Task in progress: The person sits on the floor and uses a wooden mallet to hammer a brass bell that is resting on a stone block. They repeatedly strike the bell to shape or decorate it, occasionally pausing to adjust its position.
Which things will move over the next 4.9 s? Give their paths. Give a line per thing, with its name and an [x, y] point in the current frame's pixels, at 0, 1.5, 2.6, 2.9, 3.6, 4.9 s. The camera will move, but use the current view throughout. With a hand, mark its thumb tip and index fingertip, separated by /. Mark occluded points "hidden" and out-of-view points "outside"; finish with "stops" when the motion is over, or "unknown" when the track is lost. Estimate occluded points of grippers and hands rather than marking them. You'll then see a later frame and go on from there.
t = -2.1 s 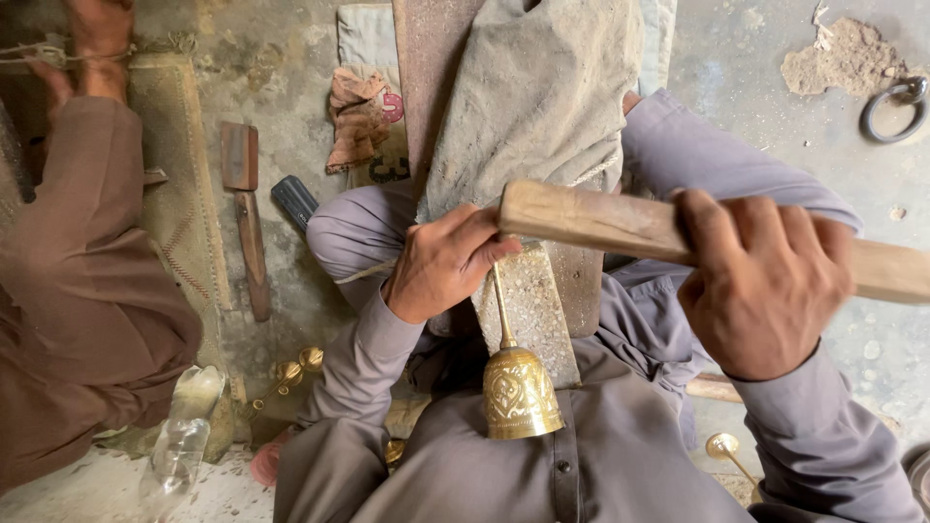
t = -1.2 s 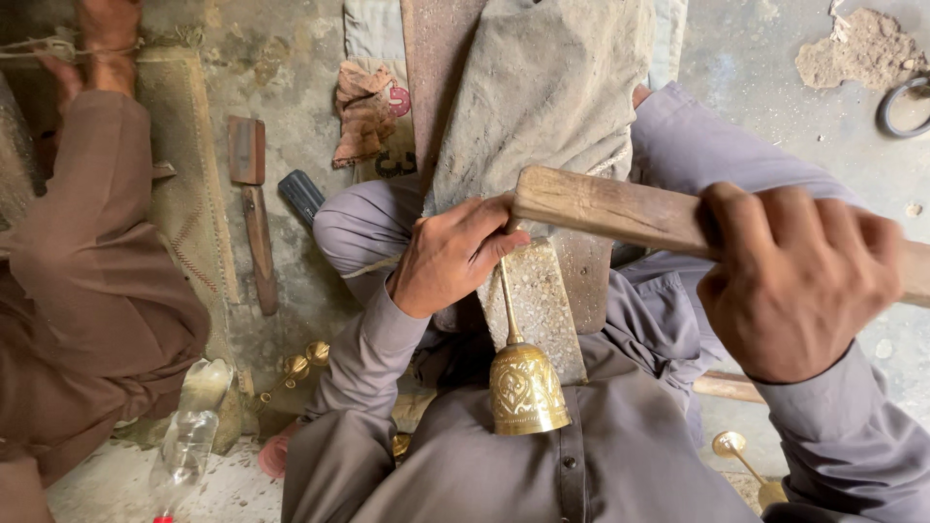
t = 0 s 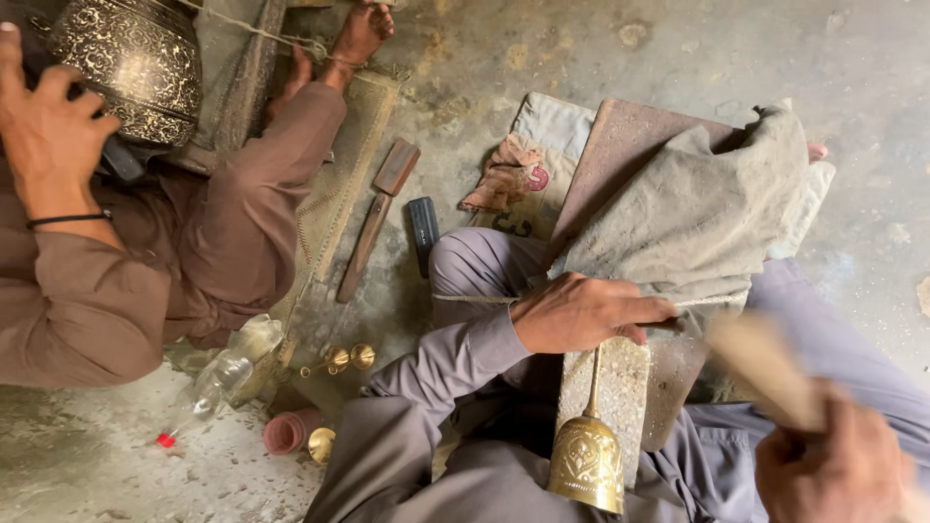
wooden mallet: [777, 381] [680, 467] [835, 362] [802, 385] [825, 394] [806, 362]
engraved bell-shaped brass goblet: [589, 440] [605, 404] [595, 423] [598, 423] [606, 426] [606, 428]
small metal chisel: [666, 323] [591, 263] [643, 303] [647, 305] [659, 296] [639, 299]
left hand: [649, 343]/[680, 312] [612, 284]/[605, 257] [639, 325]/[650, 288] [643, 322]/[660, 288] [650, 320]/[656, 281] [644, 321]/[644, 286]
right hand: [803, 419]/[832, 393] [671, 479]/[699, 435] [765, 421]/[825, 375] [793, 392]/[843, 359] [818, 400]/[834, 352] [835, 392]/[856, 356]

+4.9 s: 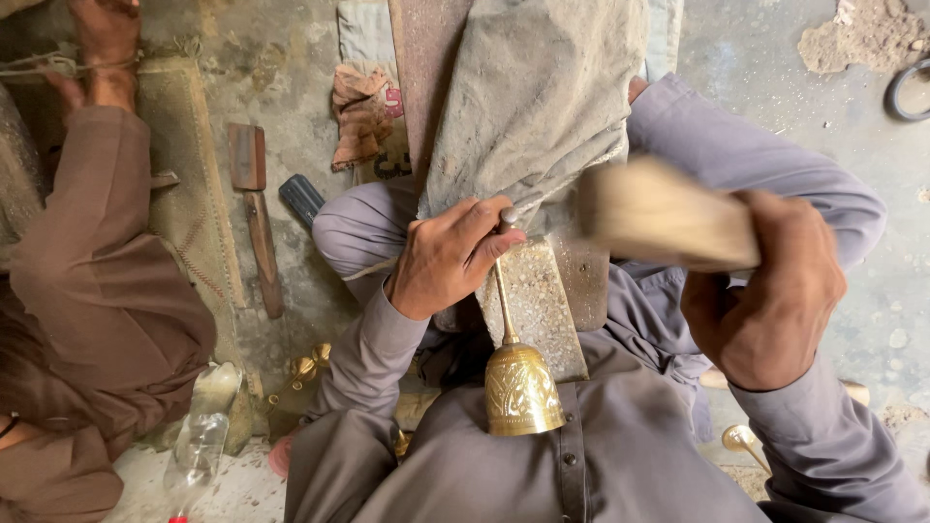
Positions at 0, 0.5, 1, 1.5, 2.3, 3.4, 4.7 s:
wooden mallet: [683, 221] [721, 184] [806, 216] [760, 217] [770, 229] [688, 236] [598, 382]
engraved bell-shaped brass goblet: [519, 368] [518, 367] [522, 366] [521, 364] [517, 367] [509, 376] [531, 325]
small metal chisel: [507, 219] [513, 213] [524, 221] [529, 217] [515, 226] hidden [741, 230]
left hand: [521, 240]/[507, 202] [522, 237]/[508, 200] [530, 244]/[526, 203] [527, 239]/[534, 197] [527, 247]/[514, 210] [509, 462]/[509, 394] [442, 304]/[425, 264]
right hand: [720, 241]/[725, 197] [733, 239]/[742, 188] [720, 234]/[777, 181] [717, 239]/[740, 205] [716, 238]/[743, 200] [665, 296]/[713, 270] [525, 365]/[502, 316]

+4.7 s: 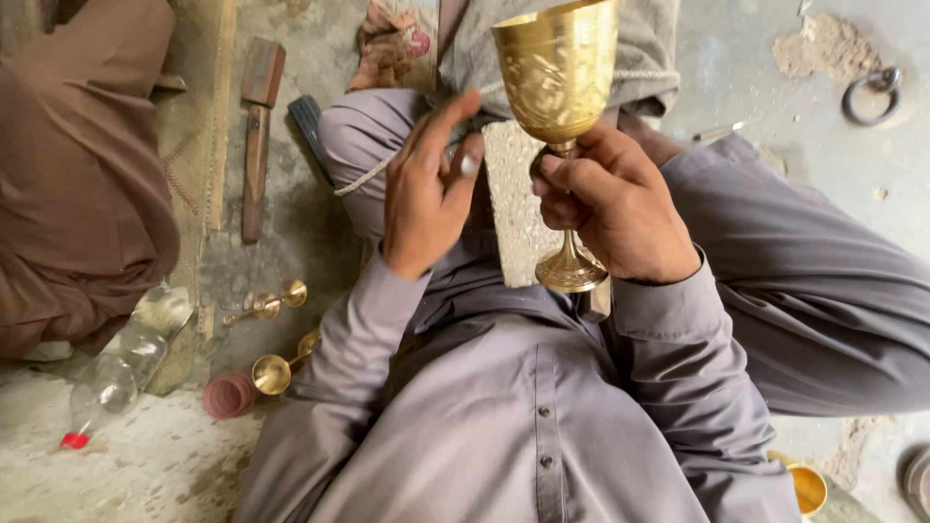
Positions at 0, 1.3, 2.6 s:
engraved bell-shaped brass goblet: [559, 109] [566, 113] [507, 134]
thin rope loop: [490, 90] [493, 89] [500, 166]
left hand: [464, 150]/[455, 103] [490, 76]/[483, 61] [478, 190]/[463, 174]
right hand: [548, 164]/[528, 127] [578, 187]/[611, 92] [630, 177]/[634, 153]

